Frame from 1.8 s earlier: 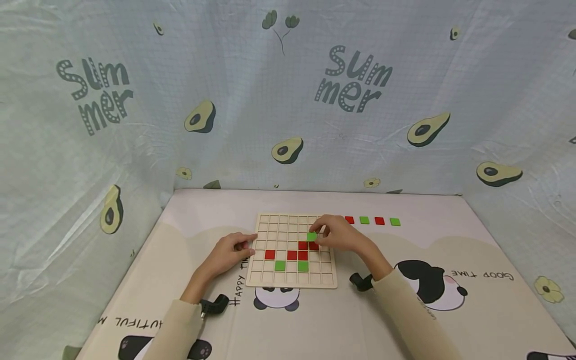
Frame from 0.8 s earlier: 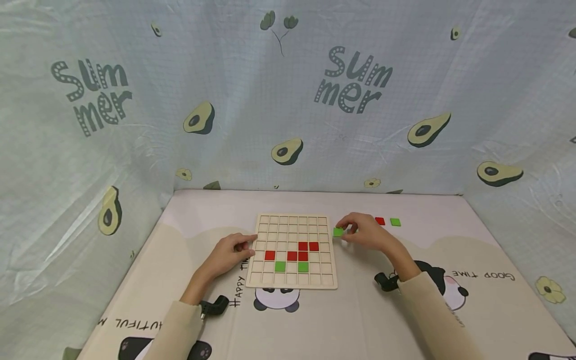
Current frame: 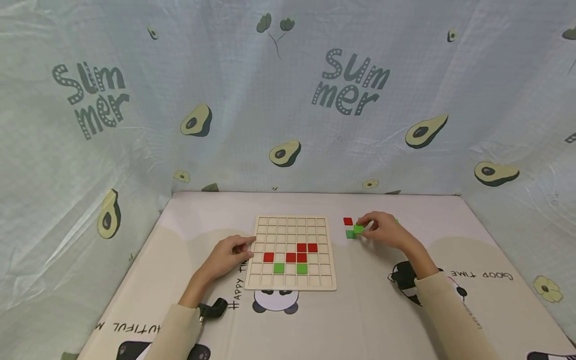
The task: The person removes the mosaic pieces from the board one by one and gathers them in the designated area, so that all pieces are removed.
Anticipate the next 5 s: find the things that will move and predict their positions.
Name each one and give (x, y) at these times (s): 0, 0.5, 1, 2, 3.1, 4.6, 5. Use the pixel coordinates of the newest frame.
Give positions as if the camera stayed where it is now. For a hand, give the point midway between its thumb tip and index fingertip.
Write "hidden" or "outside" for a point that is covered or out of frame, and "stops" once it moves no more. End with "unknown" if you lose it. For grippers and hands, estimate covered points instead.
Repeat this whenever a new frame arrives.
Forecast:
right hand: (357, 230) (365, 233) (364, 235) (364, 237) (343, 234) (268, 252) (266, 257)

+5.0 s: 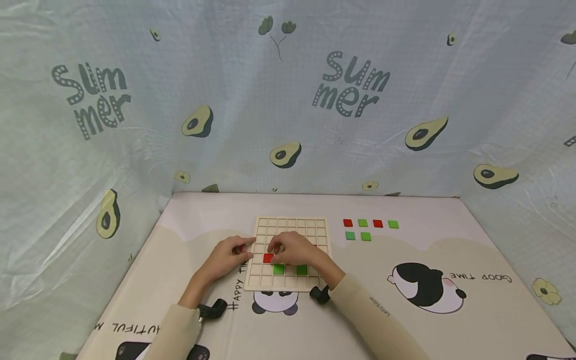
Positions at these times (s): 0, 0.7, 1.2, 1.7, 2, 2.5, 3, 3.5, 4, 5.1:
red mosaic tile: (268, 258) (268, 258) (268, 258) (268, 258) (268, 259) (268, 259) (268, 259) (274, 255) (287, 251) (330, 241)
right hand: (267, 257) (267, 258) (266, 258) (266, 258) (266, 258) (264, 260) (264, 259) (270, 255) (284, 252) (328, 244)

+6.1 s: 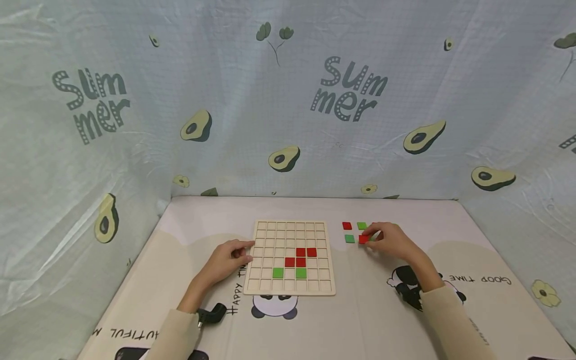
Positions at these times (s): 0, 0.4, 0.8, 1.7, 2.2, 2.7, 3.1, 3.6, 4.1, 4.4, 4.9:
red mosaic tile: (364, 239) (375, 237) (381, 239) stops
right hand: (361, 241) (371, 239) (377, 241) (378, 240) (377, 240) (378, 240) (377, 240) (369, 239) (345, 244) (328, 245) (301, 251)

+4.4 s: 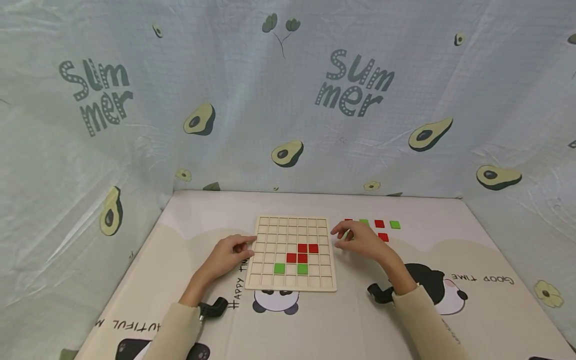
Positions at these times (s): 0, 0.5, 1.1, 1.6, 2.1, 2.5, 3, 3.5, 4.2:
right hand: (331, 241) (304, 247) (279, 262) (278, 267) stops

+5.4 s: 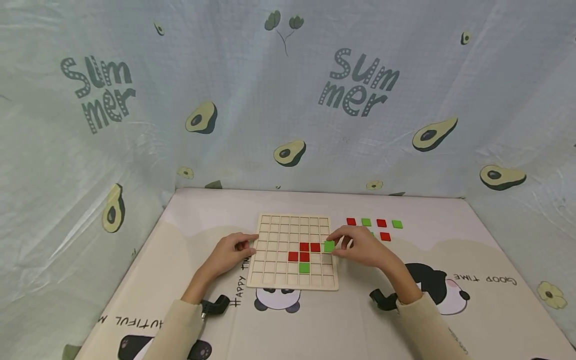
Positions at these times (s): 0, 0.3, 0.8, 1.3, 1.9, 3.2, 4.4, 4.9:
green mosaic tile: (329, 246) (347, 241) (368, 239) (382, 235) (402, 232) (403, 238) stops
right hand: (326, 249) (345, 244) (365, 242) (378, 236) (397, 232) (401, 238) (400, 240) (397, 236)

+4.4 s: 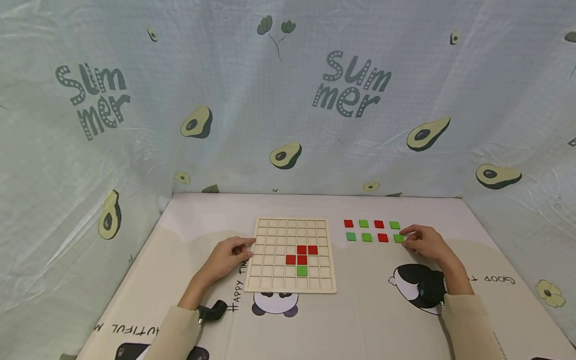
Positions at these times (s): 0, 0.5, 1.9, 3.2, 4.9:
right hand: (398, 239) (394, 235) (349, 240) (311, 249) (311, 250)

